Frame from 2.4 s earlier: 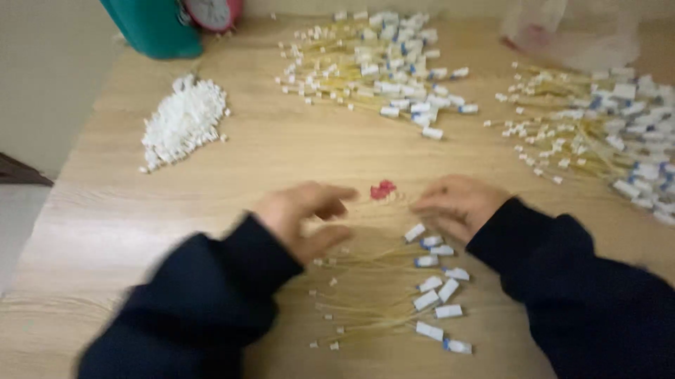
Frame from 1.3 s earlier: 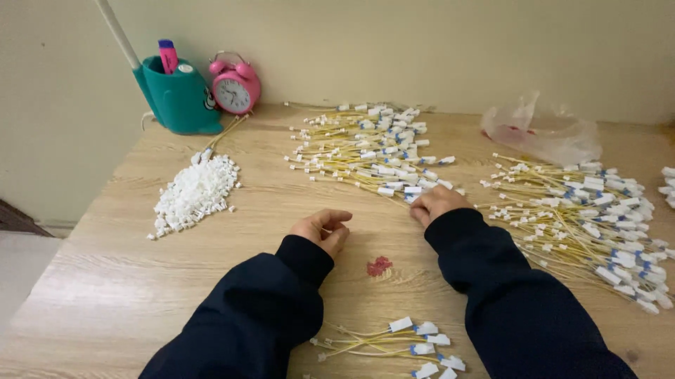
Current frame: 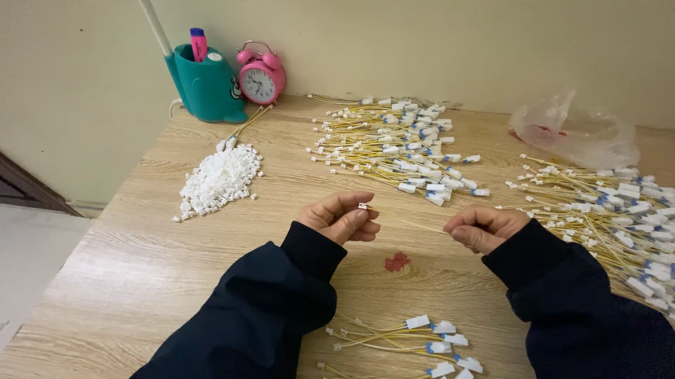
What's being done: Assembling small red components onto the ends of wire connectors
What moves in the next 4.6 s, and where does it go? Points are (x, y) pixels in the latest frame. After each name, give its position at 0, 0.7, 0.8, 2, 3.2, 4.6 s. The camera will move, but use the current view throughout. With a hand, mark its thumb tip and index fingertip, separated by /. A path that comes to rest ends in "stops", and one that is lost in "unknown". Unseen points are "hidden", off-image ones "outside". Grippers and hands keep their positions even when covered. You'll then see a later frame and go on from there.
yellow wire with white connectors: (409, 222) (396, 211) (396, 217) (399, 223) (404, 226) (385, 232)
left hand: (365, 213)/(371, 198) (358, 218)/(359, 210) (357, 217)/(358, 211) (362, 218)/(364, 210) (374, 224)/(372, 213) (382, 232)/(386, 229)
right hand: (454, 230)/(452, 231) (414, 254)/(411, 251) (412, 258)/(411, 254) (417, 238)/(411, 237) (402, 228)/(405, 220) (385, 231)/(383, 230)

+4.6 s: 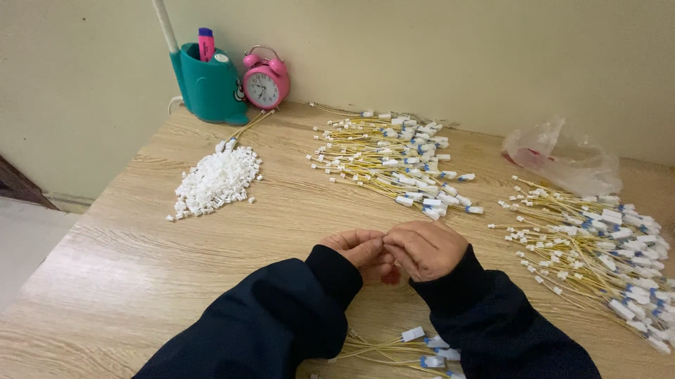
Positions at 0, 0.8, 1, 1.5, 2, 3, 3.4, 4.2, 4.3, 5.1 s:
yellow wire with white connectors: (386, 244) (386, 251) (390, 253) (396, 264) (398, 254) (407, 261) (408, 261) (416, 258) (419, 262) (424, 302)
left hand: (381, 244)/(384, 241) (381, 243)/(383, 242) (380, 244)/(381, 242) (387, 250)/(389, 249) (376, 240)/(374, 232) (379, 243)/(380, 247) (380, 242)/(380, 245) (384, 242)/(385, 247) (385, 243)/(387, 249) (352, 222)/(354, 216)
right hand: (389, 243)/(387, 241) (389, 244)/(385, 235) (388, 242)/(383, 238) (388, 249)/(380, 253) (395, 248)/(388, 244) (387, 246)/(384, 257) (389, 238)/(385, 247) (392, 246)/(389, 237) (393, 245)/(390, 236) (400, 290)/(402, 284)

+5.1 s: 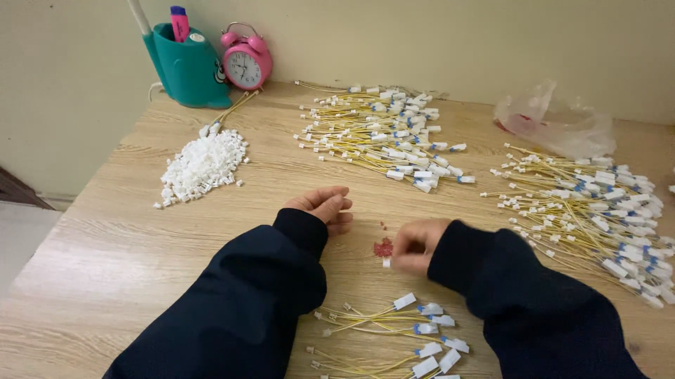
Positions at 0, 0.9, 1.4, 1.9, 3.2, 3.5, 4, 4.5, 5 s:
yellow wire with white connectors: (406, 263) (386, 284) stops
yellow wire with white connectors: hidden (370, 165) (374, 171) (384, 204) (373, 189) (360, 190) (358, 184) (357, 183) (378, 194)
pile of small red components: (383, 248) (383, 248) (383, 248) (383, 248) (377, 225) (384, 229) (381, 223) (375, 220) (381, 217)
left hand: (343, 199)/(345, 193) (350, 208)/(353, 198) (345, 204)/(331, 185) (338, 194)/(338, 178) (322, 182)/(323, 180) (323, 180)/(324, 180) (320, 178)/(320, 177) (322, 179)/(321, 179) (342, 189)/(349, 186)
right hand: (394, 263)/(395, 257) (399, 180)/(398, 170) (412, 190)/(414, 181) (437, 215)/(432, 213) (391, 228)/(407, 216) (415, 283)/(419, 287) (390, 233)/(402, 223) (371, 229)/(389, 219) (391, 205)/(393, 190)

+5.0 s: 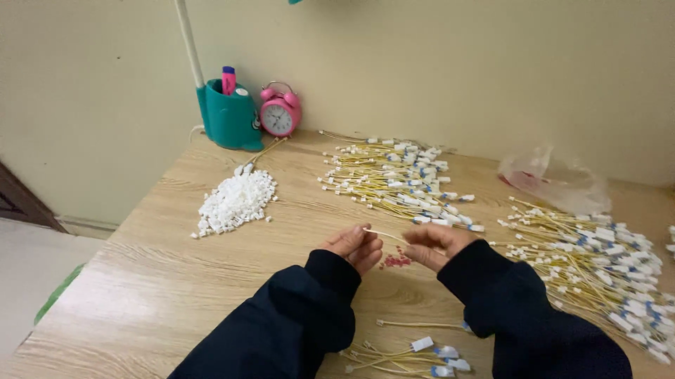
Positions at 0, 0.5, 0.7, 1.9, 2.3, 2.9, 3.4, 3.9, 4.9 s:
yellow wire with white connectors: (394, 237) (405, 241) (405, 244) (420, 293) (406, 281) (396, 273) (388, 265) (399, 274) (391, 255)
left hand: (362, 230)/(367, 228) (367, 236)/(370, 237) (367, 236)/(369, 233) (377, 252)/(374, 252) (390, 260)/(391, 256) (383, 256)/(386, 254) (376, 250)/(379, 249) (385, 256)/(387, 258) (372, 243)/(373, 238)
right hand: (407, 247)/(408, 234) (417, 243)/(416, 243) (419, 245)/(419, 247) (411, 258)/(410, 256) (403, 253)/(403, 249) (399, 261)/(388, 257) (391, 262)/(381, 244) (394, 253)/(384, 245) (396, 256)/(393, 251)

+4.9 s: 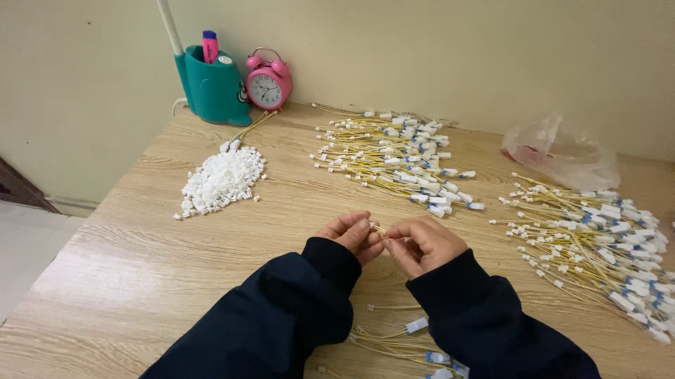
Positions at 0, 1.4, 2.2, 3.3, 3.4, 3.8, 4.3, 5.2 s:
yellow wire with white connectors: (386, 237) (400, 243) (409, 241) (415, 244) (415, 245) (414, 250) (418, 248) (409, 248)
left hand: (367, 224)/(368, 219) (383, 242)/(376, 233) (384, 240)/(375, 226) (385, 243)/(375, 228) (386, 243)/(377, 227) (387, 246)/(380, 223) (381, 239)/(380, 215) (392, 247)/(385, 216)

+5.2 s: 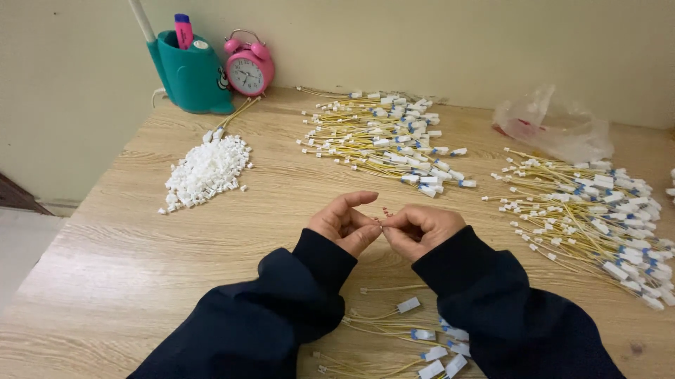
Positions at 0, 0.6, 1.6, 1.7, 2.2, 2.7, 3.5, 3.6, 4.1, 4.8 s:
yellow wire with white connectors: (399, 228) (423, 286) (424, 304) stops
yellow wire with white connectors: hidden hidden hidden hidden (403, 150) (396, 195) (410, 207) (411, 208) (410, 239) (406, 269)
left hand: (381, 228)/(374, 197) (370, 281)/(383, 271) (343, 209)/(333, 190) (344, 210)/(334, 192) (346, 214)/(334, 191) (335, 199)/(338, 192) (350, 208)/(354, 202) (351, 208)/(355, 201) (365, 219)/(365, 218) (367, 241)/(366, 226)
right hand: (388, 227)/(384, 222) (448, 204)/(444, 196) (426, 186)/(426, 179) (426, 187)/(425, 181) (444, 146)/(440, 149) (453, 182)/(445, 186) (471, 191)/(459, 196) (470, 191)/(457, 199) (451, 236)/(451, 241) (389, 203)/(387, 201)

